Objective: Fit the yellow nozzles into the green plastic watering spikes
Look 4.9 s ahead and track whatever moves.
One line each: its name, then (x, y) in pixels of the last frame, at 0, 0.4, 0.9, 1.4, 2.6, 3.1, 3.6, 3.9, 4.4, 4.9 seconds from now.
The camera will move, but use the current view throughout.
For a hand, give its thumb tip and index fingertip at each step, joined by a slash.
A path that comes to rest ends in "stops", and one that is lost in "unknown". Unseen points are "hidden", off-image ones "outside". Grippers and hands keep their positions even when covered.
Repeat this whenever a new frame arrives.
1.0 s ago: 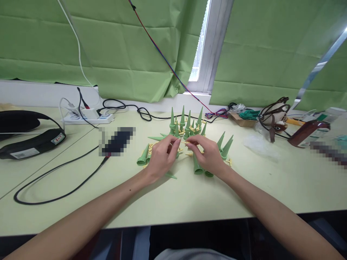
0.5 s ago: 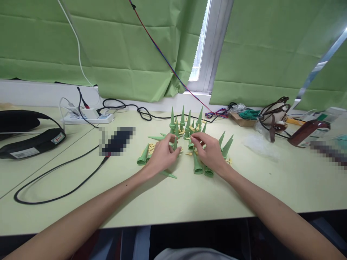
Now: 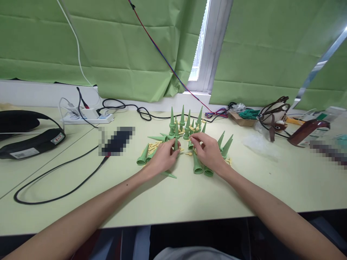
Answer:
small yellow nozzle: (190, 138) (190, 138) (188, 142) stops
left hand: (180, 149)/(180, 149) (181, 145)/(181, 144) (183, 146)/(182, 144) (186, 146)/(184, 146) (185, 145)/(184, 149) (186, 146)/(185, 150) (185, 144)/(183, 146) (185, 145)/(183, 146) stops
right hand: (193, 139)/(189, 141) (193, 139)/(190, 143) (191, 141)/(188, 146) (189, 142)/(187, 147) (188, 143)/(188, 150) (188, 142)/(197, 152) (188, 143)/(186, 145) (188, 143)/(187, 148) (187, 142)/(192, 152) (187, 143)/(193, 152)

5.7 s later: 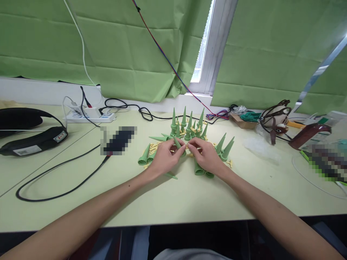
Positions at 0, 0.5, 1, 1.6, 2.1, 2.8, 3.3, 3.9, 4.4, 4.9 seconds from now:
green plastic watering spike: (179, 146) (181, 149) (179, 146) (181, 148) (181, 150) (182, 152) stops
left hand: (186, 146)/(185, 148) (188, 150)/(187, 151) (186, 148)/(185, 149) (187, 149)/(186, 150) (186, 151)/(188, 152) (184, 152)/(189, 152) (182, 153)/(190, 152) (182, 153)/(189, 152) (183, 153)/(189, 153) (186, 155)/(190, 154)
right hand: (189, 145)/(188, 150) (189, 143)/(199, 154) (190, 143)/(190, 149) (190, 143)/(195, 152) (190, 142)/(197, 153) (190, 143)/(195, 152) (190, 142)/(197, 153) (190, 142)/(198, 153) (190, 143)/(194, 154) (190, 143)/(198, 155)

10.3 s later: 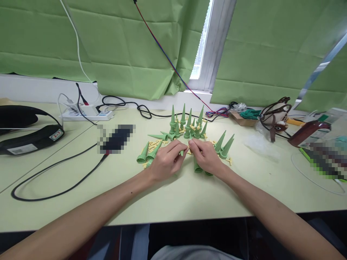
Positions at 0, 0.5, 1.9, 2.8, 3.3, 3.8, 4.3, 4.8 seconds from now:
green plastic watering spike: (182, 153) (181, 152) (182, 153) (181, 147) (183, 147) (189, 141) (182, 145) (180, 140)
left hand: (184, 151)/(189, 151) (183, 151)/(188, 152) (181, 153)/(186, 154) (185, 150)/(184, 150) (185, 152)/(189, 144) (188, 157)/(189, 155) (198, 174)/(190, 179) (197, 176)/(190, 180)
right hand: (190, 142)/(197, 152) (189, 144)/(194, 153) (187, 143)/(196, 155) (190, 141)/(191, 148) (186, 147)/(182, 148) (194, 135)/(193, 138) (186, 136)/(187, 145) (181, 131)/(180, 135)

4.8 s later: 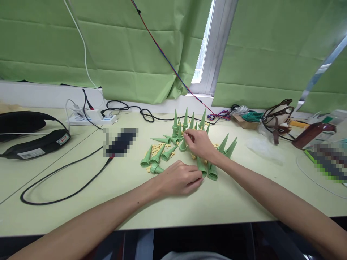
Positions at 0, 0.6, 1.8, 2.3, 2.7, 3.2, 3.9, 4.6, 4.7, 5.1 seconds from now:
green plastic watering spike: (168, 153) (168, 153) (175, 148) (175, 141) (182, 151) (182, 149) (180, 149) (182, 150) stops
small yellow nozzle: hidden hidden hidden (187, 149) (187, 146) (186, 146) (186, 144) (189, 142) stops
left hand: (202, 179)/(195, 184) (196, 166)/(190, 170) (173, 154)/(172, 153) (177, 144)/(174, 145) (187, 153)/(182, 156) (185, 153)/(184, 152) (183, 146)/(184, 144) (188, 148)/(180, 152) stops
right hand: (185, 134)/(183, 139) (190, 143)/(188, 140) (189, 156)/(189, 156) (188, 152)/(187, 151) (190, 149)/(186, 148) (191, 149)/(185, 148) (190, 149)/(185, 148) (193, 146)/(188, 146) stops

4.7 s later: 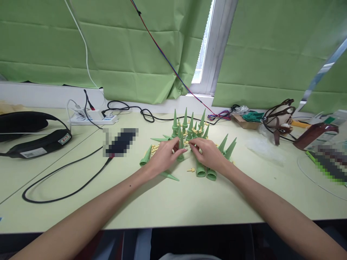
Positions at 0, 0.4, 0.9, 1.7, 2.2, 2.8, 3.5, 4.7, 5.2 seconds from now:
small yellow nozzle: (188, 142) (190, 141) (193, 137) (188, 143) (187, 146) (186, 147) (186, 147) (184, 151) hidden
small yellow nozzle: hidden hidden hidden (167, 146) (167, 146) (166, 146) (176, 144) (183, 147) hidden
left hand: (187, 149)/(179, 152) (188, 150)/(178, 153) (187, 146)/(179, 151) (165, 148)/(164, 150) (167, 153)/(164, 154) (163, 153)/(163, 154) (175, 143)/(173, 146) (187, 144)/(184, 146) (188, 150)/(185, 153)
right hand: (192, 146)/(187, 145) (193, 144)/(189, 145) (196, 141)/(192, 142) (192, 146)/(189, 147) (191, 148)/(188, 149) (190, 149)/(187, 149) (189, 149)/(187, 151) (189, 153)/(184, 153) (190, 151)/(187, 151)

